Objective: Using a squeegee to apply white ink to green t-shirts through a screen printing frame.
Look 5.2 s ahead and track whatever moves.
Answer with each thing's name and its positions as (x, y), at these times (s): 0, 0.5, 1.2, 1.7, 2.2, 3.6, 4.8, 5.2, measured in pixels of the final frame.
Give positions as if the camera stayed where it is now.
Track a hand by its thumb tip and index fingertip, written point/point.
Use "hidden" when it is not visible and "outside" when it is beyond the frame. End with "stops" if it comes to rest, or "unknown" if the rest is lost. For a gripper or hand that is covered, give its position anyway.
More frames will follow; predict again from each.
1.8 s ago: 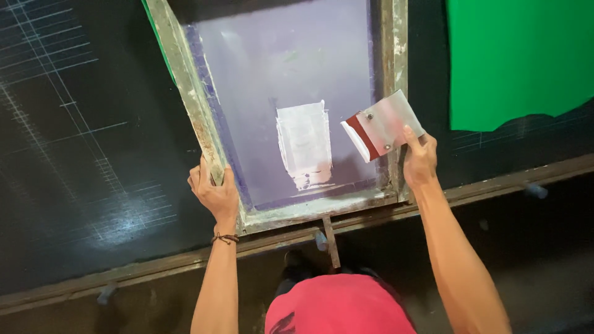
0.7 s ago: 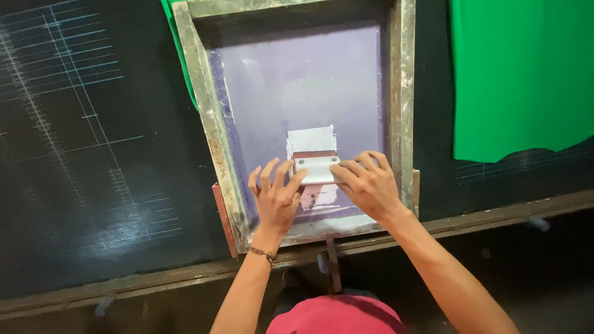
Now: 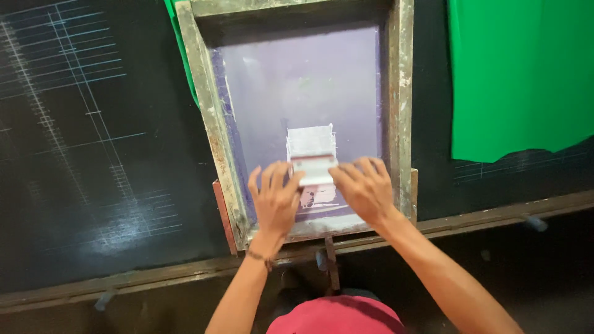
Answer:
small metal squeegee with red blade: (314, 170) (316, 199) (320, 195) (315, 154) (320, 202) (384, 148) (390, 144) (390, 144)
left hand: (300, 181)/(302, 174) (303, 223)/(305, 208) (304, 219)/(308, 201) (299, 174)/(302, 161) (296, 224)/(308, 209) (237, 187)/(219, 175) stops
right hand: (335, 175)/(335, 174) (336, 205)/(335, 202) (339, 203)/(338, 198) (334, 163)/(334, 160) (339, 205)/(337, 205) (402, 154)/(404, 144) (412, 149)/(409, 145) (413, 149)/(410, 143)

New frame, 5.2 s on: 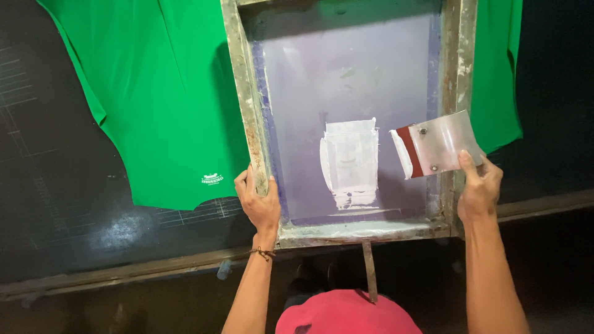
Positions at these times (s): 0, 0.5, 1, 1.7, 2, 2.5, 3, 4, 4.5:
right hand: (463, 152)/(460, 145) (464, 148)/(459, 144) (453, 139)/(453, 151) (456, 151)/(454, 155) (455, 151)/(453, 155) (456, 155)/(459, 142) (467, 147)/(461, 157) (458, 152)/(453, 146) (460, 150)/(456, 152)

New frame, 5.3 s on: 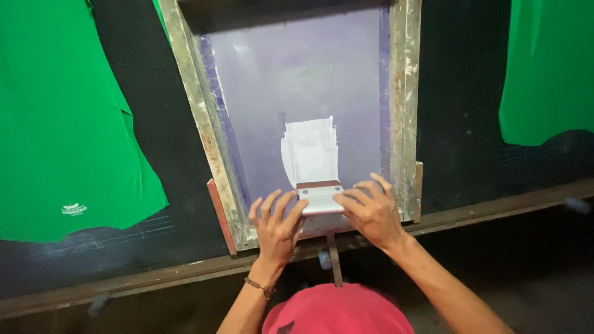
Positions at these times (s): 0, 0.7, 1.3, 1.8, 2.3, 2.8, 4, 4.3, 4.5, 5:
small metal squeegee with red blade: (320, 198) (318, 186) (319, 197) (315, 170) (325, 187) (388, 139) (383, 134) (387, 134) (386, 133) (380, 136)
left hand: (304, 211)/(305, 202) (300, 198)/(302, 190) (303, 211)/(304, 201) (299, 190)/(300, 180) (299, 204)/(292, 186) (238, 184)/(210, 170) (233, 186)/(209, 171) (232, 188)/(208, 174) (226, 185)/(203, 172) (223, 190)/(201, 177)
right hand: (338, 206)/(336, 198) (339, 191)/(336, 186) (341, 202)/(335, 196) (335, 180)/(331, 173) (343, 196)/(341, 188) (410, 150)/(410, 138) (403, 144)/(406, 137) (408, 145)/(412, 136) (410, 142)/(414, 128) (404, 141)/(406, 129)

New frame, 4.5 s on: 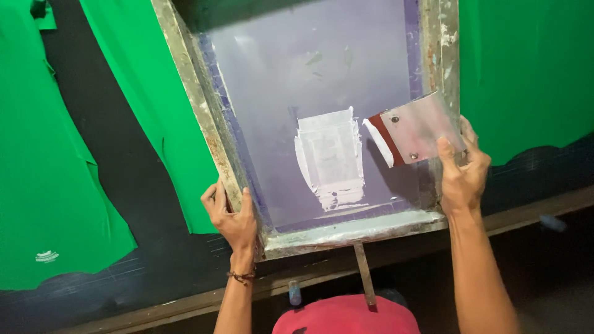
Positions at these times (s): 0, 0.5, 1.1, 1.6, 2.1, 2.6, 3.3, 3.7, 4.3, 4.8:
wooden screen printing frame with purple mesh: (317, 104) (318, 111) (319, 115) (320, 114) (320, 121) (321, 115) (320, 114) (319, 113) (314, 114) (315, 110)
small metal squeegee with red blade: (413, 130) (406, 133) (407, 137) (409, 137) (410, 136) (417, 144) (420, 148) (416, 150) (407, 151) (341, 170)
left hand: (243, 190)/(220, 177) (240, 194)/(218, 182) (242, 195)/(219, 180) (242, 194)/(220, 181) (241, 197)/(219, 178) (254, 194)/(230, 177) (253, 193)/(230, 175) (254, 194)/(231, 176) (253, 196)/(221, 178) (326, 194)/(327, 180)
right hand: (442, 138)/(445, 123) (434, 138)/(436, 125) (435, 141)/(439, 124) (437, 141)/(441, 129) (437, 139)/(438, 125) (437, 138)/(436, 146) (440, 145)/(439, 138) (438, 149)/(441, 133) (428, 157)/(434, 141) (369, 185)/(359, 175)

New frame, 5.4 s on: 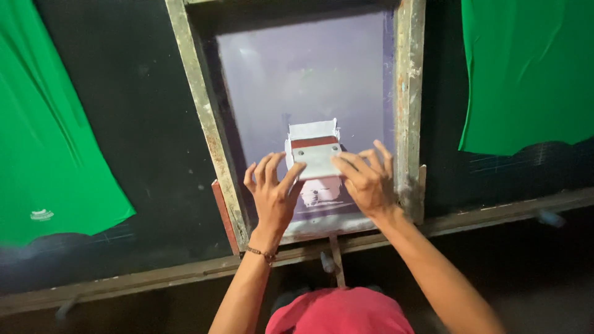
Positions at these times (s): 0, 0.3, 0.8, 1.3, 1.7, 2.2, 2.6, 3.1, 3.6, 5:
wooden screen printing frame with purple mesh: (304, 115) (304, 115) (304, 115) (304, 115) (304, 115) (304, 115) (309, 118) (305, 118) (316, 111) (315, 123)
small metal squeegee with red blade: (316, 158) (319, 198) (319, 173) (314, 178) (317, 183) (332, 194) (389, 152) (386, 152) (398, 151) (396, 148)
left hand: (303, 178)/(303, 166) (305, 220)/(306, 207) (305, 196)/(306, 181) (300, 197)/(301, 184) (302, 205)/(303, 192) (287, 205)/(283, 190) (239, 191)/(213, 175) (236, 192)/(218, 177) (234, 194)/(213, 179) (233, 197)/(213, 182)
right hand: (347, 168)/(334, 158) (345, 211)/(334, 201) (350, 184)/(338, 177) (339, 186)/(335, 179) (344, 194)/(334, 186) (351, 203)/(350, 196) (409, 164)/(408, 157) (403, 156)/(408, 140) (416, 149)/(416, 152) (420, 153)/(418, 143)

